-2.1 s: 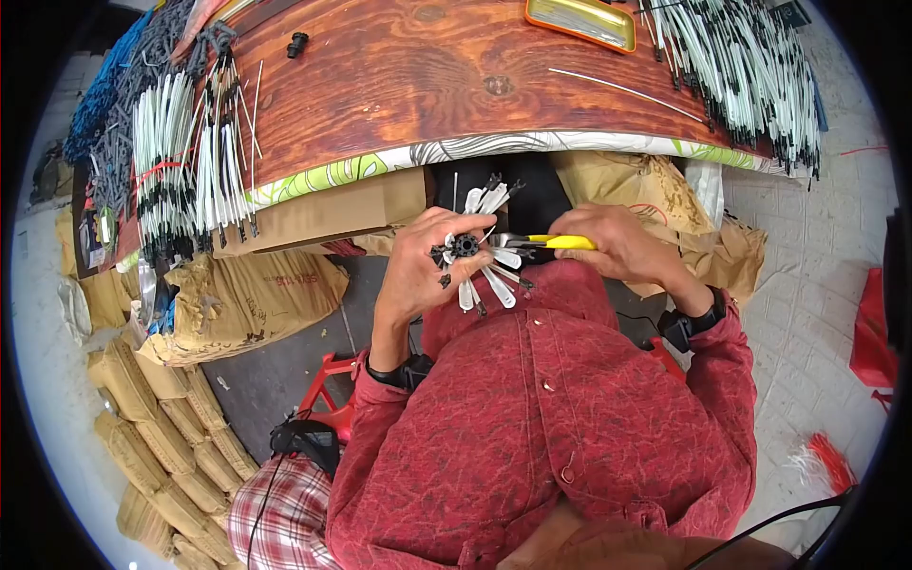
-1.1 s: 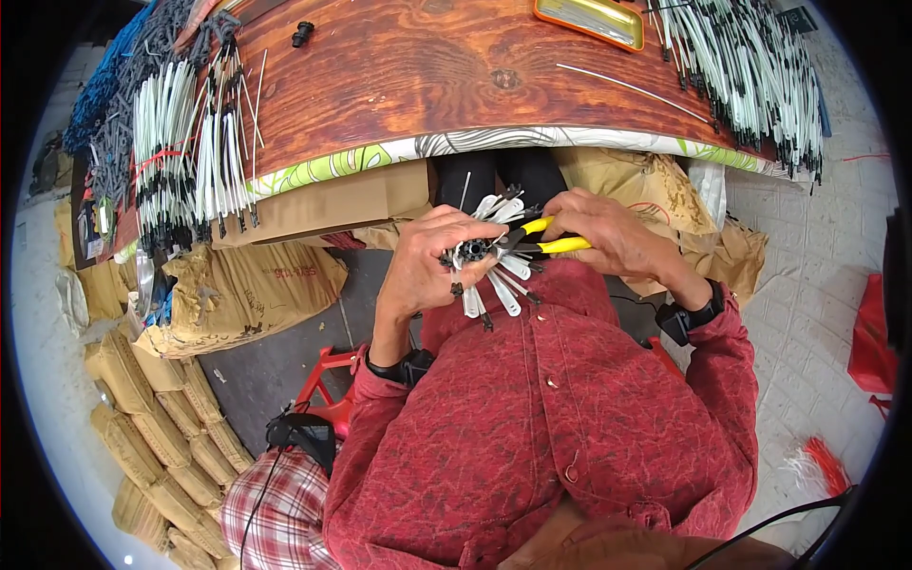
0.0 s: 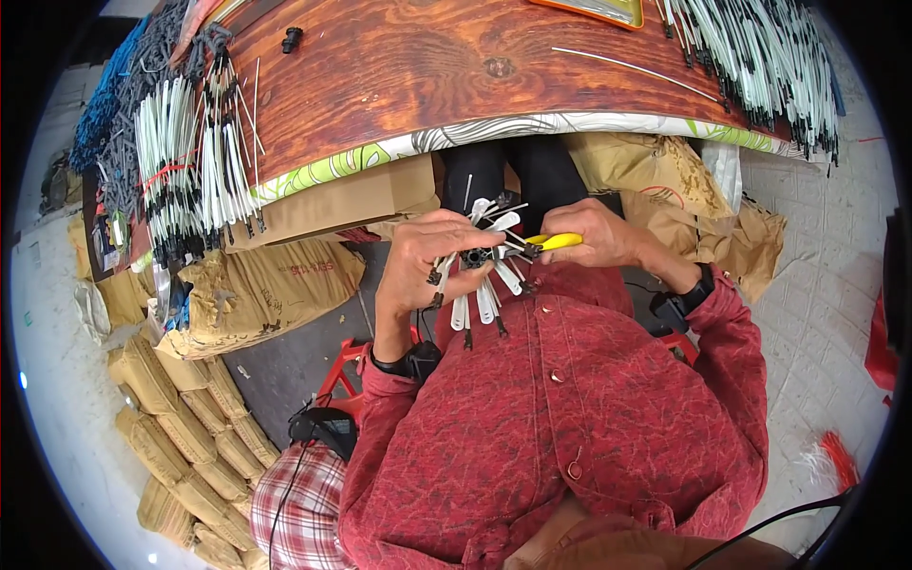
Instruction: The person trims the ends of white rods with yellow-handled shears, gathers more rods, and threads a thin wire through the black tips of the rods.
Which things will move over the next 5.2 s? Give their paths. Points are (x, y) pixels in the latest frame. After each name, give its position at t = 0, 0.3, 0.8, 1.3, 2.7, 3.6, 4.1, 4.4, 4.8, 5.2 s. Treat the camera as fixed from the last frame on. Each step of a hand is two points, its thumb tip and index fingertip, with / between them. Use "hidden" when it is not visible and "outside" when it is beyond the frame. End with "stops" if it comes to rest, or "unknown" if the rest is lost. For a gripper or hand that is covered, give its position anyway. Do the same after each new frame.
yellow-handled shears: (543, 244) (556, 255) (547, 249) (544, 263) (541, 257) (537, 226) (531, 230) (518, 229) (533, 229) (540, 226)
white rod assembly with black hub: (482, 259) (489, 271) (477, 258) (474, 269) (474, 261) (474, 249) (470, 246) (462, 243) (476, 244) (493, 242)
left hand: (486, 265)/(500, 239) (492, 271)/(507, 245) (482, 261)/(494, 230) (474, 276)/(492, 243) (483, 272)/(494, 239) (487, 262)/(491, 220) (481, 261)/(487, 221) (473, 255)/(479, 217) (482, 259)/(489, 216) (497, 256)/(505, 217)
right hand: (544, 264)/(554, 247) (561, 280)/(576, 263) (565, 263)/(573, 227) (571, 294)/(564, 243) (580, 301)/(556, 270) (559, 232)/(543, 215) (542, 238)/(547, 214) (514, 232)/(528, 212) (535, 232)/(545, 214) (548, 226)/(556, 206)

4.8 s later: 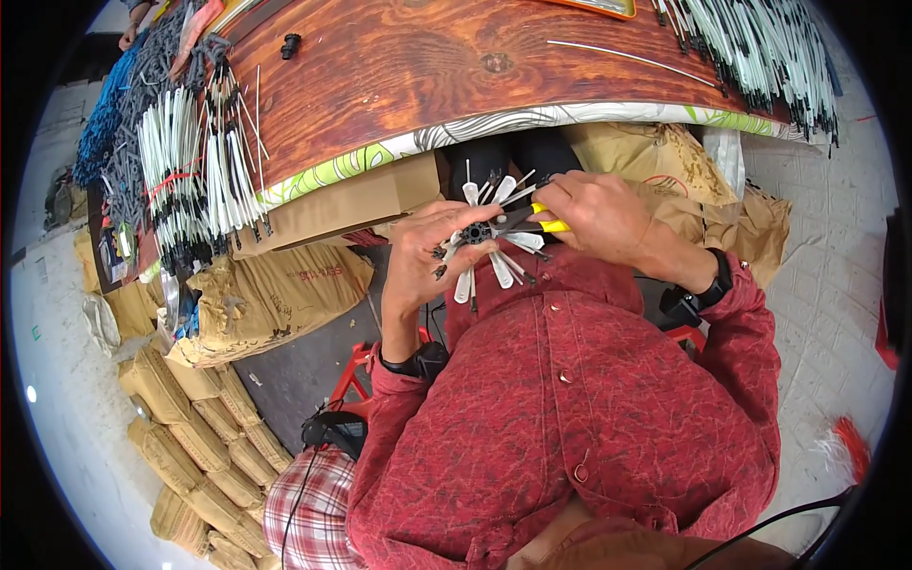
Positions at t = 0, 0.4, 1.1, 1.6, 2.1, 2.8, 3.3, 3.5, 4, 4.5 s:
yellow-handled shears: (539, 221) (546, 218) (647, 93) (625, 64) (598, 43) (603, 50) stops
white rod assembly with black hub: (482, 235) (498, 232) (303, 292) (231, 156) (245, 114) stops
single thin white rod: (258, 107) (258, 107) (258, 107) (258, 107) hidden hidden (279, 71) (332, 60) (278, 62) (306, 37)
left hand: (489, 252)/(494, 209) (504, 248)/(510, 209) (307, 293)/(292, 258) (260, 170)/(242, 162) (269, 197)/(278, 180) (349, 96)/(337, 81) (300, 129)/(281, 113) (287, 113)/(269, 98) (272, 119)/(265, 119) (274, 121)/(261, 109)
right hand: (541, 223)/(550, 204) (553, 217)/(561, 197) (619, 104)/(619, 99) (615, 69)/(625, 67) (592, 58)/(610, 26) (719, 48)/(733, 54) (714, 46)/(729, 57) (720, 49)/(734, 58) (734, 59)/(742, 70) (758, 83)/(758, 88)

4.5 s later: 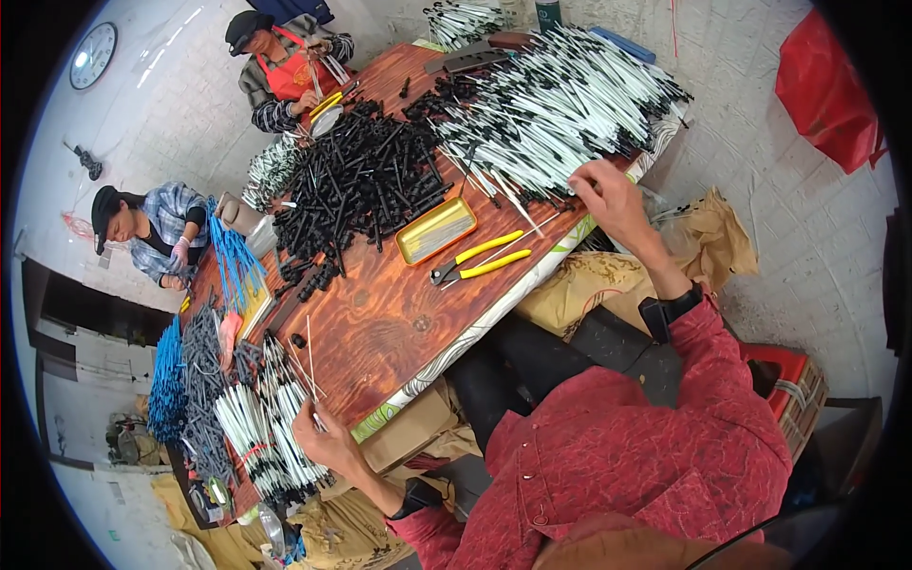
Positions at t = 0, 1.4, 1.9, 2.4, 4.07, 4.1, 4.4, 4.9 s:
bunch of black-tipped white rods: hidden (580, 207) (505, 288) (464, 313) (461, 328) (459, 325) (460, 299) (458, 285)
left hand: (316, 407)/(305, 401) (502, 261)/(490, 237) (461, 286)/(461, 266) (418, 296)/(434, 265) (406, 287)/(409, 278) (407, 287)/(410, 277) (414, 270)/(413, 253) (406, 268)/(404, 251)
right hand: (575, 179)/(582, 179) (596, 245)/(599, 236) (575, 327)/(567, 314) (552, 352)/(556, 356) (590, 227)/(595, 241) (589, 239)/(593, 252) (569, 311)/(573, 318) (556, 324)/(563, 327)

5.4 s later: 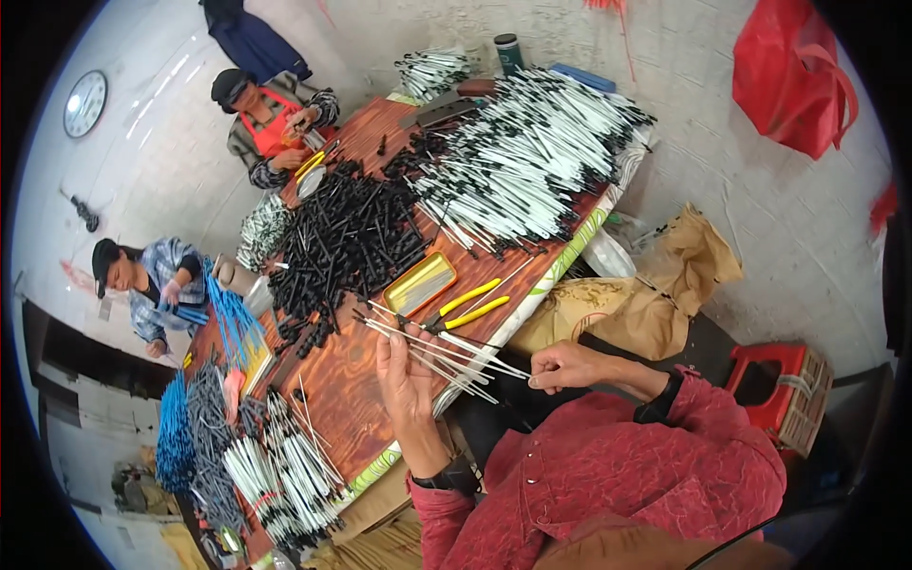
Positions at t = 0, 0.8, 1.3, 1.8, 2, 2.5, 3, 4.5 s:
bunch of black-tipped white rods: (439, 353) (446, 378) (450, 377) (445, 372) (445, 372) (452, 351) (439, 356) (359, 356)
tangled black-tipped white rods: hidden hidden (533, 149) (480, 159) (434, 191) (410, 229) (376, 252) (385, 287)
left hand: (399, 339)/(394, 321) (372, 350)/(380, 342) (382, 347)/(391, 341) (382, 346)/(388, 339) (381, 344)/(387, 336) (392, 323)/(397, 316) (380, 335)/(383, 326) (300, 355)/(293, 334)
right hand: (532, 385)/(543, 386) (582, 159)/(588, 160) (562, 156)/(573, 166) (531, 176)/(534, 181) (523, 220)/(526, 220) (477, 211)/(482, 213) (455, 227)/(454, 240) (434, 285)/(438, 289)

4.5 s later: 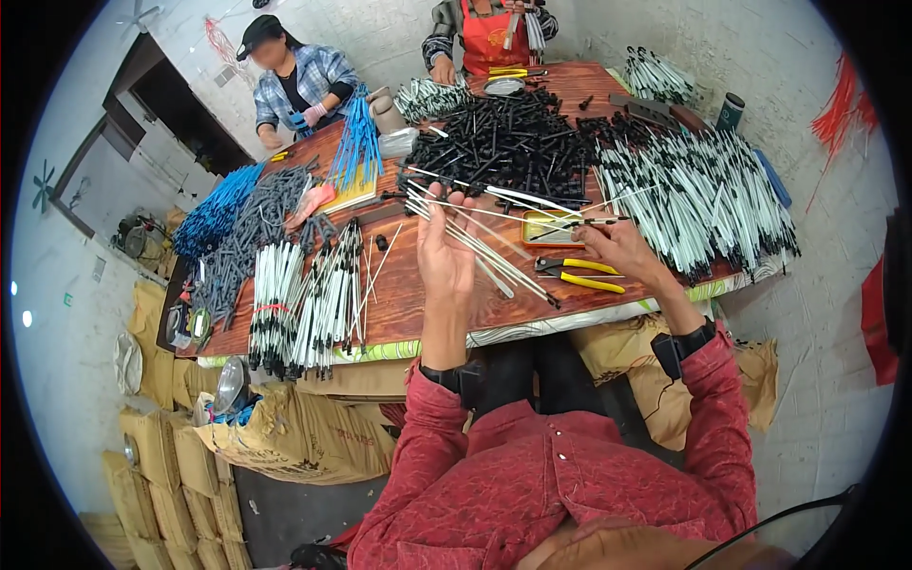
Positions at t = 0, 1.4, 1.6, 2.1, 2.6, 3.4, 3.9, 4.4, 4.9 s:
bunch of black-tipped white rods: (480, 245) (465, 257) (466, 260) (451, 280) (440, 285) (463, 274) (466, 272) (480, 269) (478, 279)
tangled black-tipped white rods: (542, 208) (540, 257) (539, 257) (527, 271) (515, 283) (496, 198) (489, 193) (496, 218) (467, 253)
left hand: (431, 207)/(436, 186) (389, 228)/(393, 219) (393, 234)/(393, 225) (381, 262)/(371, 252) (362, 273)/(352, 269) (384, 243)/(383, 234) (390, 233)/(395, 227) (420, 225)/(430, 218) (432, 228)/(443, 227)
right hand: (583, 237)/(581, 243) (569, 244)/(568, 255) (545, 290)/(546, 308) (542, 268)/(544, 267) (537, 251)/(533, 244) (596, 258)/(585, 249) (584, 210)/(575, 196) (588, 233)/(579, 225) (534, 288)/(530, 291)

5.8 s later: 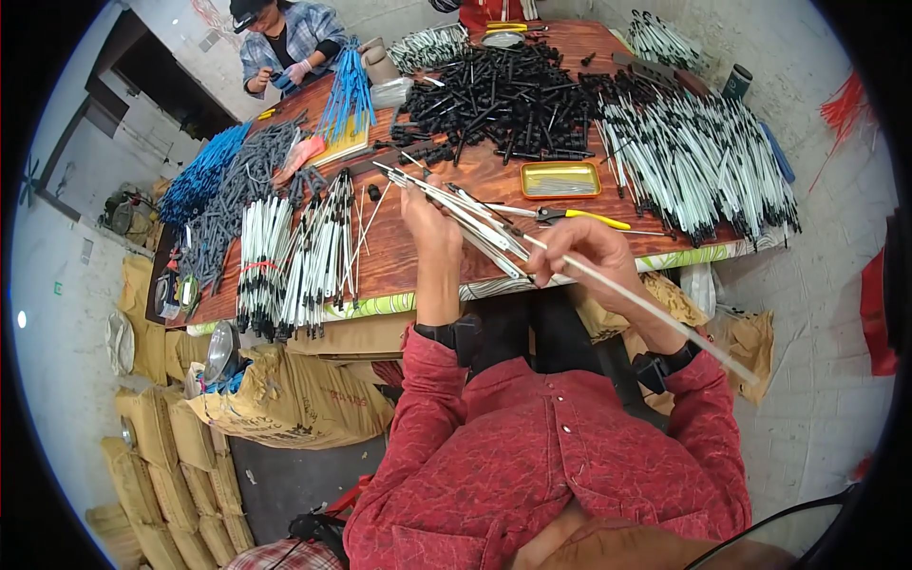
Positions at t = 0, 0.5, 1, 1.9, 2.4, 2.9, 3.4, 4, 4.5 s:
bunch of black-tipped white rods: (470, 224) (463, 221) (482, 208) (497, 215) (496, 216) (496, 218) (496, 220) (501, 225) (510, 228)
left hand: (411, 180)/(417, 177) (401, 184)/(411, 177) (436, 170)/(448, 167) (450, 175)/(463, 170) (448, 166)/(464, 158) (458, 170)/(471, 161) (469, 173)/(470, 166) (483, 174)/(482, 167) (497, 198)/(502, 181)
right hand: (555, 265)/(543, 246) (546, 229)/(546, 221) (518, 227)/(521, 226) (530, 220)/(530, 227) (551, 237)/(561, 246) (550, 235)/(557, 243) (541, 244)/(547, 250) (552, 241)/(557, 240) (567, 223)/(575, 197)

